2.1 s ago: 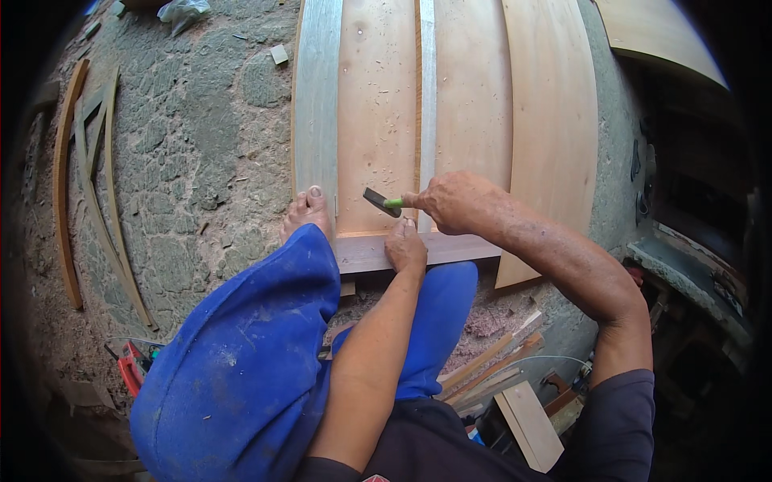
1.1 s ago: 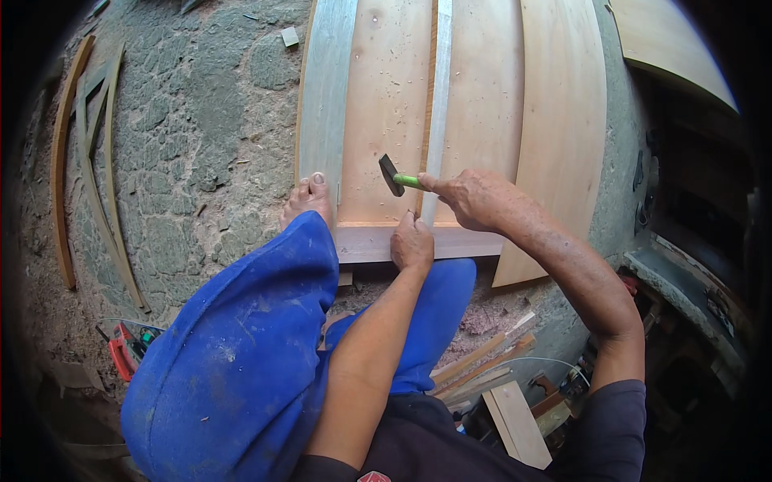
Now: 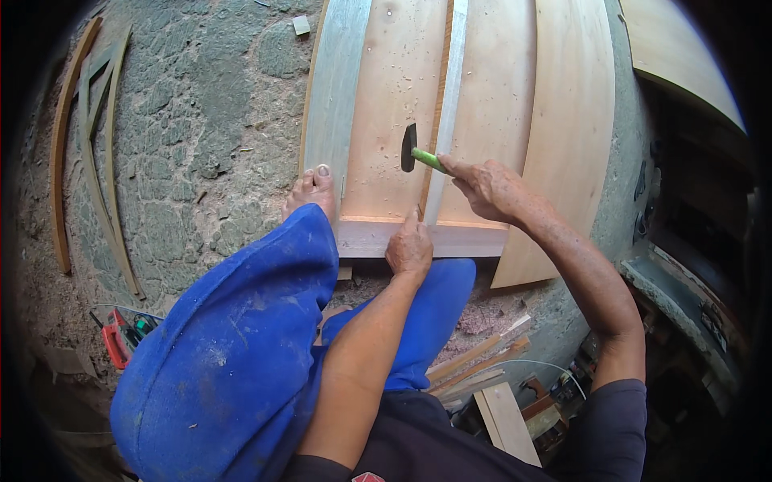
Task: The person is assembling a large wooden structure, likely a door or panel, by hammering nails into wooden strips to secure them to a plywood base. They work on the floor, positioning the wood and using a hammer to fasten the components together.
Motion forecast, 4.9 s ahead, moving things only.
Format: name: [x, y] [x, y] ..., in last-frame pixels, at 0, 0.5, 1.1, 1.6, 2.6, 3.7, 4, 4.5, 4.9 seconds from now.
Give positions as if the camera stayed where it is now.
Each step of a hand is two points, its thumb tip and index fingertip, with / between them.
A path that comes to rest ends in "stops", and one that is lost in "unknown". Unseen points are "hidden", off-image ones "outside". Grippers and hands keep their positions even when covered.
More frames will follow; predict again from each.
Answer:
hammer with green handle: [426, 158] [424, 185] [426, 159] [442, 88] [440, 139] [421, 177] [421, 180] [434, 217] [483, 185]
left hand: [423, 226]/[415, 221] [427, 228]/[418, 240] [428, 228]/[419, 238] [427, 229]/[415, 237] [429, 232]/[416, 240] [439, 251]/[428, 256] [442, 259]/[432, 262] [450, 261]/[439, 264] [415, 198]/[452, 219]
right hand: [461, 188]/[444, 168] [458, 187]/[439, 169] [460, 183]/[444, 159] [458, 161]/[445, 127] [457, 196]/[443, 164] [459, 214]/[445, 180] [460, 218]/[445, 185] [457, 241]/[447, 214] [463, 217]/[470, 216]

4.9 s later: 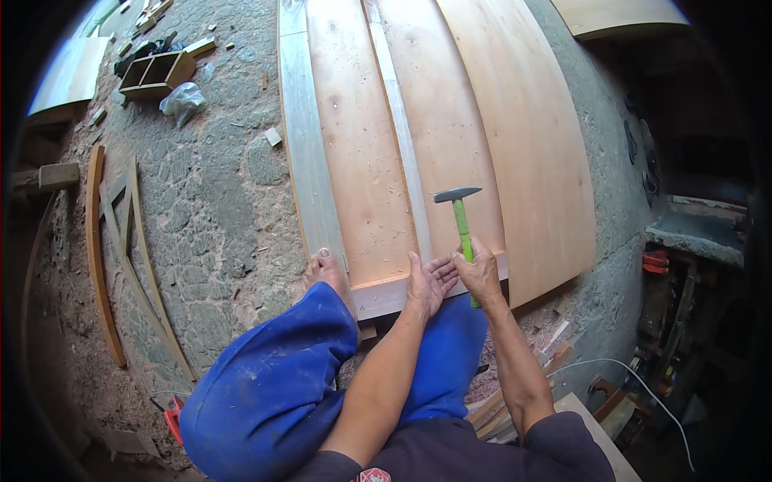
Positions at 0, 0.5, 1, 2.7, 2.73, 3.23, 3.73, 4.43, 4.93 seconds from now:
hammer with green handle: [461, 219] [433, 232] [393, 232] [353, 221] [335, 204] [171, 57] [250, 58] [258, 65] [258, 65]
left hand: [411, 251]/[451, 258] [409, 233]/[418, 234] [348, 230]/[312, 208] [253, 241]/[253, 237] [229, 251]/[232, 246] [167, 380]/[177, 380] [75, 217]/[91, 225] [73, 150]/[78, 162] [95, 34]/[95, 45]
right hand: [453, 254]/[460, 251] [427, 258]/[433, 251] [390, 262]/[394, 252] [364, 259]/[370, 249] [345, 243]/[351, 234] [165, 75]/[174, 79] [265, 78]/[272, 63] [237, 187]/[254, 201] outside/[287, 8]

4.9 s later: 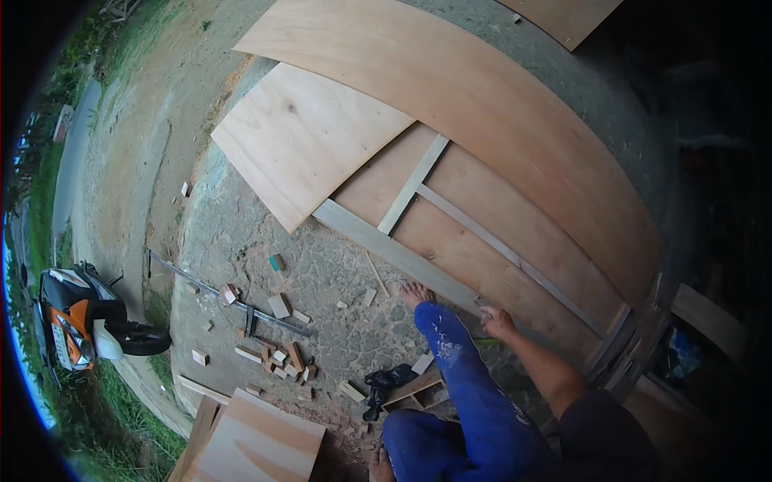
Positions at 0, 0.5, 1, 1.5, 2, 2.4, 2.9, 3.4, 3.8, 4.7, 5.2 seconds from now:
long plywood sheet: [489, 102] [489, 102] [489, 102] [522, 128] [537, 152] [525, 135] [531, 143] [523, 102] [527, 109] [521, 96] [524, 83]
left hand: [385, 451]/[389, 448] [285, 300]/[288, 298] [330, 112]/[328, 111] [333, 72]/[330, 82] [359, 79]/[368, 79] [384, 87]/[388, 90] [354, 96]/[363, 94] [411, 48]/[412, 47] [345, 127]/[342, 110] [425, 187]/[431, 166] [425, 187]/[431, 165]
right hand: [485, 316]/[481, 310] [446, 241]/[445, 231] [480, 161]/[473, 160] [508, 149]/[500, 148] [549, 188]/[552, 187] [556, 181]/[563, 182] [544, 168]/[552, 166] [517, 173]/[526, 168] [475, 178]/[476, 170] [493, 99]/[489, 100] [503, 90]/[517, 92]

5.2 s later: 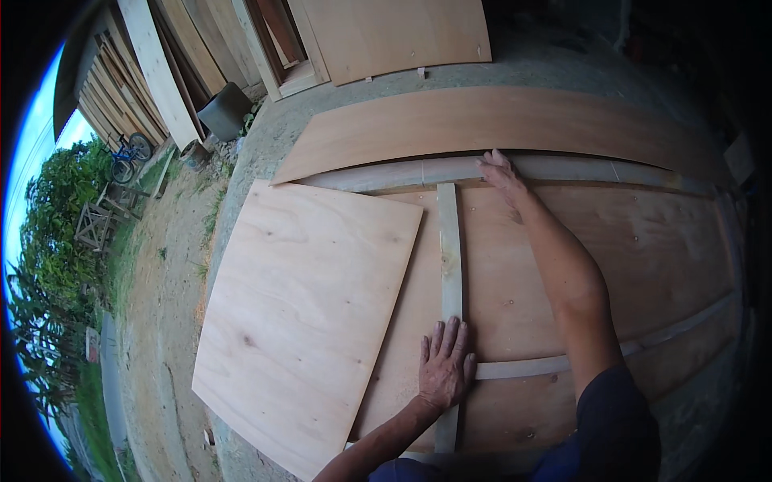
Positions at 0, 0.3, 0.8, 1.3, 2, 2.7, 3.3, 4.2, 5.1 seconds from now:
long plywood sheet: [489, 120] [466, 126] stops
short plywood panel: [304, 311] [304, 311] [304, 311] [304, 311] [320, 334] [336, 355] [350, 352] [342, 377] [314, 380]
left hand: [471, 356]/[460, 323] [471, 354]/[458, 322] [470, 363]/[460, 330] [454, 363]/[447, 333] [266, 439]/[253, 435] [261, 427]/[243, 416] [241, 418]/[235, 413] [249, 415]/[247, 412] [249, 414]/[243, 410]
right hand: [474, 154]/[489, 144] [444, 181]/[455, 166] [443, 172]/[456, 154] [435, 266]/[445, 246] [403, 338]/[417, 308] [468, 318]/[467, 297] [468, 381]/[462, 363] [451, 468]/[449, 460] [451, 461]/[448, 456]

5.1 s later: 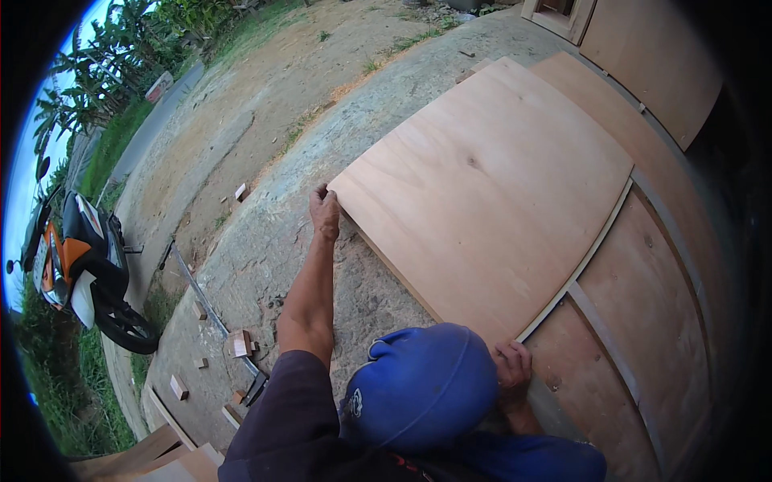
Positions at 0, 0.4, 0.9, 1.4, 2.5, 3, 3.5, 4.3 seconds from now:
short plywood panel: [489, 193] [489, 193] [496, 205] [498, 202] [498, 193] [501, 199] [517, 188] [517, 188]
left hand: [332, 190]/[326, 183] [331, 191]/[324, 189] [327, 187]/[325, 186] [318, 182]/[314, 178] [321, 188]/[321, 173] [327, 174]/[321, 163] [353, 146]/[347, 130] [489, 125]/[502, 105]
right hand: [486, 364]/[494, 356] [487, 366]/[491, 356] [483, 367]/[488, 362] [478, 366]/[486, 359] [477, 369]/[481, 364] [472, 362]/[475, 362] [564, 397]/[573, 390] outside

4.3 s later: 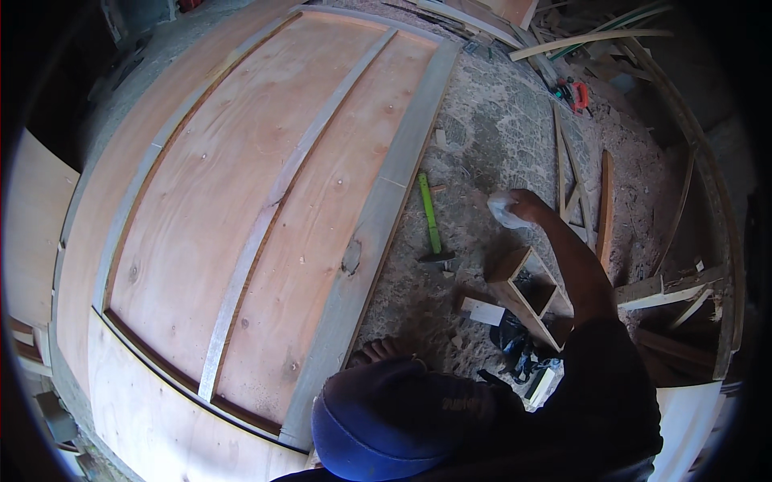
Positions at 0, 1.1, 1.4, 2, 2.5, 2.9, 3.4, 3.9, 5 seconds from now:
clear plastic bag of nails: [507, 210] [292, 279] [273, 276] [322, 252] [282, 268] [288, 265] [310, 256] stops
handful of small nails: hidden hidden hidden hidden hidden hidden hidden [283, 268] [183, 421]
left hand: outside [301, 285]/[284, 273] [298, 272]/[283, 266] [293, 274]/[287, 269] [282, 264]/[294, 253] [302, 267]/[300, 253] [332, 270]/[309, 261] [281, 276]/[278, 267] [166, 425]/[167, 420]
right hand: [509, 211]/[509, 200] [316, 250]/[294, 234] [316, 267]/[299, 261] [331, 258]/[322, 235] [294, 267]/[288, 256] [304, 258]/[301, 254] [331, 233]/[330, 239] [373, 195]/[363, 189] [243, 301]/[238, 297]

